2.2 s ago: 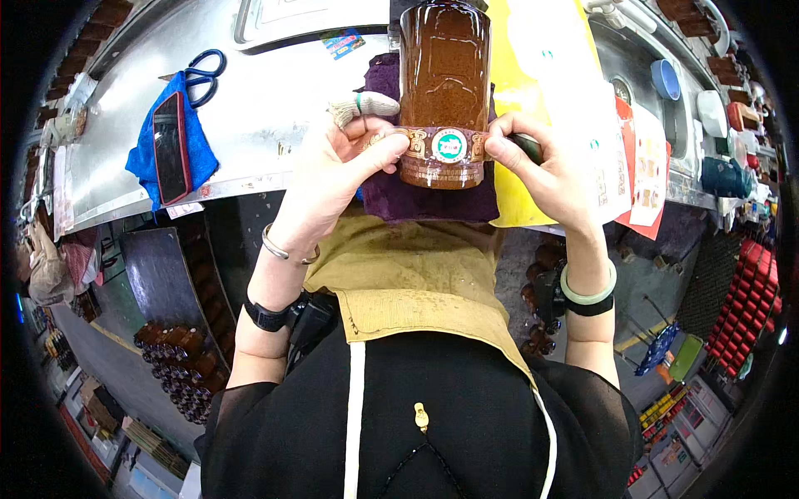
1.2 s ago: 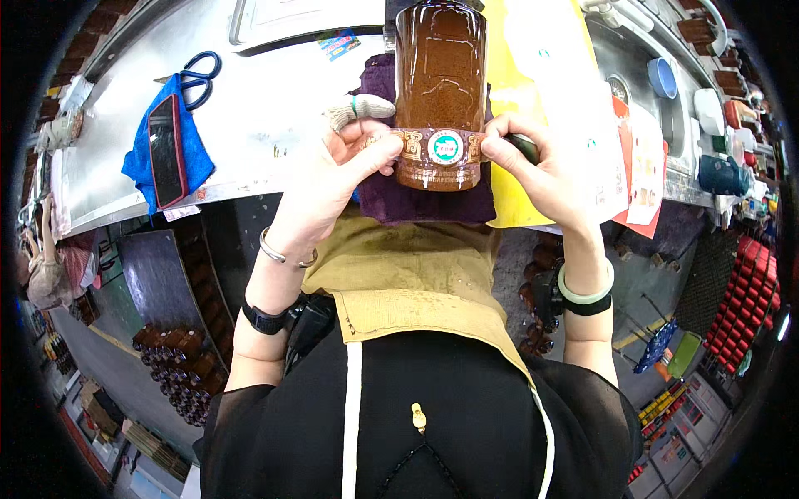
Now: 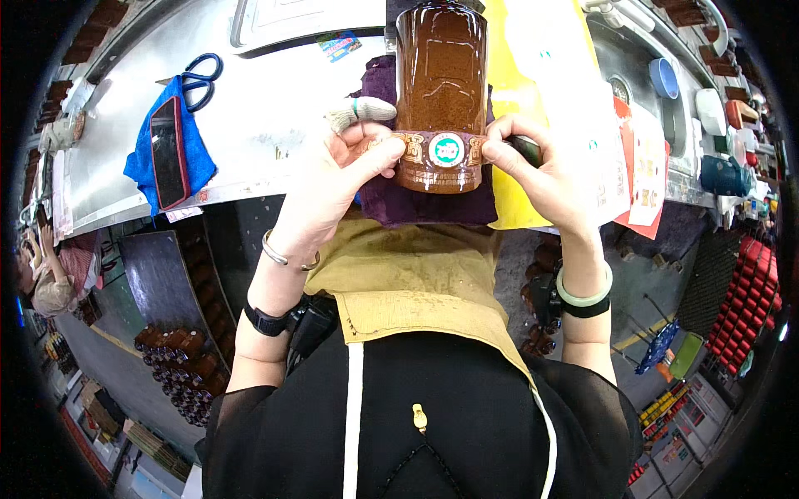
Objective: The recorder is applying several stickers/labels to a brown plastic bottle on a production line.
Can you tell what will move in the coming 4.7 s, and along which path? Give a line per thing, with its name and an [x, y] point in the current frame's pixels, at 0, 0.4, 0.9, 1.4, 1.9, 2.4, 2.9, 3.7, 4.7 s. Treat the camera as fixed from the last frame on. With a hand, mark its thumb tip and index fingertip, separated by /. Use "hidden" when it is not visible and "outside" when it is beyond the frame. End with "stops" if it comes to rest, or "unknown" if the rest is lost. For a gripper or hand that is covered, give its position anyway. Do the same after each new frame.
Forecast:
gold strip label with round green logo: [444, 150] [444, 150] [444, 151] [443, 151] [446, 151] [479, 122] [421, 146] [429, 149] [445, 151]
dark green scraper: [524, 150] [525, 150] [525, 151] [504, 150] [541, 159] [521, 164] [518, 183] [537, 150] [514, 166]
left hand: [396, 143]/[384, 115] [394, 145]/[380, 114] [397, 146]/[383, 114] [400, 148]/[386, 115] [362, 138]/[334, 99] [458, 238]/[429, 153] [444, 162]/[394, 77] [442, 184]/[457, 141] [431, 190]/[423, 137]
right hand: [481, 145]/[487, 152] [480, 147]/[487, 152] [479, 148]/[486, 152] [525, 135]/[524, 109] [484, 190]/[509, 116] [443, 184]/[500, 92] [443, 204]/[483, 107] [498, 128]/[500, 98] [446, 156]/[488, 98]

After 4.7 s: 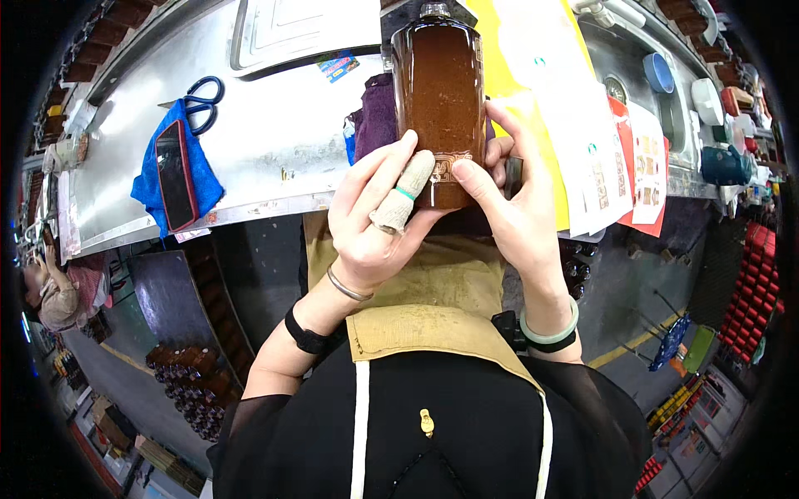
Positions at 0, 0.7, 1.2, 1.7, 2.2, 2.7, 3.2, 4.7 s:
gold strip label with round green logo: [446, 166] [451, 167] [421, 170] [420, 165] [457, 164] [456, 165] [462, 164] [455, 163]
dark green scraper: [513, 176] [518, 175] [477, 178] [507, 171] [529, 157] [514, 177] [503, 183] [543, 126]
left hand: [435, 204]/[423, 154] [437, 201]/[430, 156] [436, 187]/[403, 110] [415, 187]/[392, 110] [424, 189]/[403, 111] [464, 193]/[389, 96] [454, 170]/[387, 95] [416, 191]/[421, 142]
right hand: [447, 171]/[485, 110] [473, 159]/[486, 114] [501, 153]/[498, 127] [506, 155]/[508, 133] [534, 140]/[533, 122] [531, 154]/[524, 134] [512, 159]/[508, 140] [546, 135]/[561, 90]

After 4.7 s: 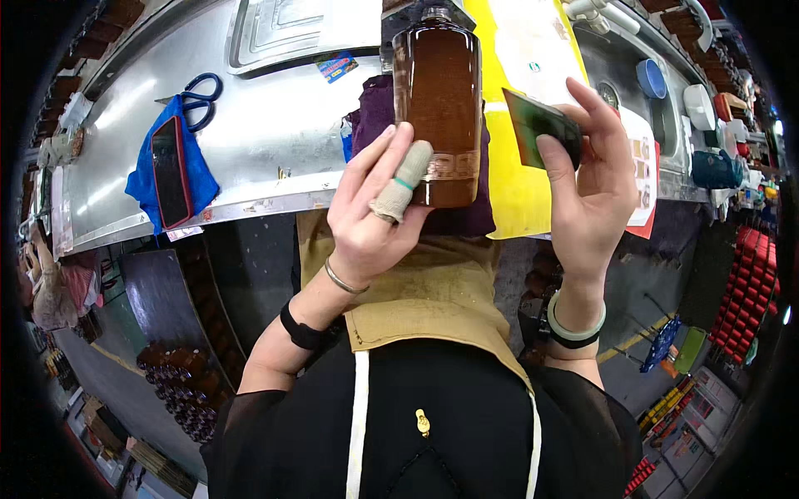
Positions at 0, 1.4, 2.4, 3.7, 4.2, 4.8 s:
gold strip label with round green logo: [452, 165] [433, 166] [426, 165] [425, 163] [438, 167] [459, 165]
dark green scraper: [539, 130] [536, 174] [528, 184] [507, 178] [505, 179] [467, 203]
left hand: [413, 192]/[420, 143] [409, 202]/[396, 156] [417, 203]/[434, 186] [426, 199]/[423, 171] [446, 204]/[463, 189] [420, 197]/[407, 137]
right hand: [542, 139]/[558, 96] [527, 181]/[538, 166] [530, 189]/[543, 172] [448, 184]/[470, 141] [497, 174]/[506, 129] [486, 239]/[474, 223]

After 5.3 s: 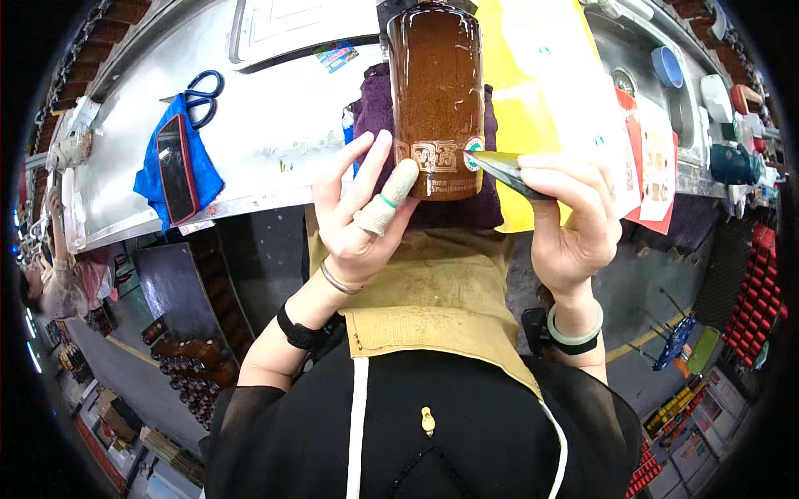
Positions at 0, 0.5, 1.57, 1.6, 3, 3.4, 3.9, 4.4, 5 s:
gold strip label with round green logo: [459, 155] [448, 152] [468, 156] [468, 156] [428, 157] [439, 160] [451, 163] [454, 176] [438, 166]
dark green scraper: [506, 171] [464, 183] [562, 155] [562, 154] [448, 127] [439, 154] [598, 9] [593, 38] [588, 60]
left hand: [405, 194]/[413, 162] [416, 183]/[387, 110] [452, 154]/[393, 81] [450, 154]/[394, 82] [431, 180]/[384, 98] [432, 181]/[385, 96] [422, 186]/[395, 103] [420, 194]/[400, 115] [408, 187]/[390, 108]
right hand: [524, 181]/[523, 171] [485, 220]/[470, 201] [561, 161]/[578, 148] [559, 162]/[576, 147] [474, 174]/[453, 159] [474, 185]/[448, 174] outside outside [570, 60]/[574, 49]

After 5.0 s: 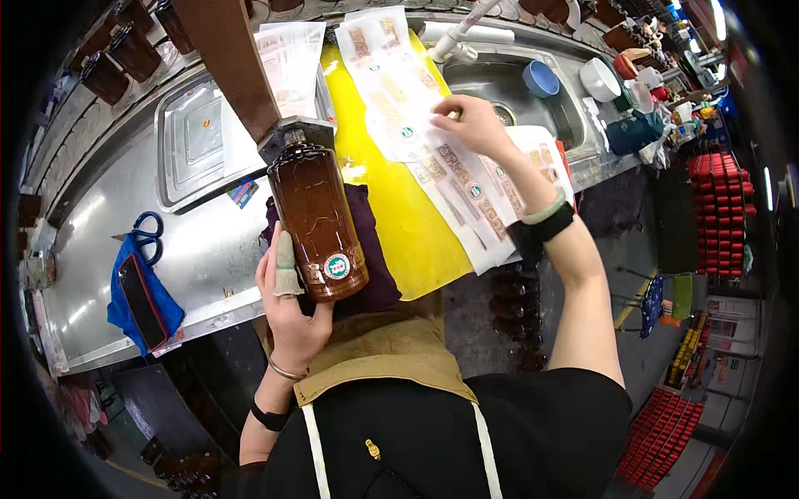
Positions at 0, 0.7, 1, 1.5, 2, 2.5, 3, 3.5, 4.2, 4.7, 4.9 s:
dark green scraper: [454, 116] [453, 119] [452, 120] [451, 123] [412, 136] [362, 155] [358, 149] [368, 167] [377, 197] stops
large label with gold Chinese characters: hidden [528, 134] [501, 131] [416, 129] [332, 229] [320, 203] [324, 206] stops
left hand: [322, 288]/[287, 234] [314, 290]/[284, 236] [314, 290]/[286, 237] [320, 290]/[288, 237] [332, 285]/[293, 234] [332, 240]/[287, 193] [340, 236]/[291, 193] [322, 228]/[288, 191] [303, 208]/[288, 181] stops
right hand: [437, 123]/[440, 110] [510, 120]/[518, 120] [466, 115]/[472, 110] [426, 114]/[432, 110] [337, 209]/[343, 196] [317, 173]/[319, 151] [300, 167]/[321, 147] [317, 155]/[326, 140] [330, 198]/[342, 152] [324, 202]/[342, 152] [325, 204]/[342, 153]

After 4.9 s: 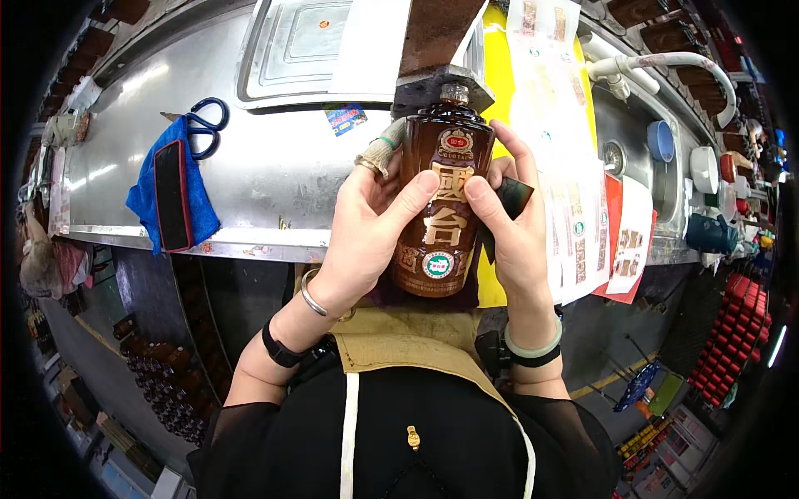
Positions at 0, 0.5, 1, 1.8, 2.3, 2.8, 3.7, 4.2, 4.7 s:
gold strip label with round green logo: [437, 264] [437, 264] [437, 265] [437, 265] [438, 262] [438, 257] stops
dark green scraper: [511, 200] [510, 199] [511, 197] [512, 194] [512, 194] [456, 157] [574, 176] [508, 203] [511, 190]
large label with gold Chinese characters: [449, 188] [449, 188] [448, 188] [450, 188] [450, 186] [447, 184] [450, 175] stops
left hand: [435, 177]/[411, 131] [435, 175]/[412, 129] [432, 176]/[410, 130] [433, 177]/[408, 130] [435, 174]/[413, 131] [463, 188]/[421, 127] [463, 217]/[415, 140] [430, 201]/[413, 143] [449, 222]/[411, 142]
right hand: [458, 183]/[488, 130] [463, 180]/[487, 128] [461, 176]/[485, 128] [456, 175]/[485, 129] [463, 173]/[485, 127] [493, 147]/[469, 116] [584, 186]/[595, 153] [456, 197]/[481, 147] [484, 184]/[512, 131]

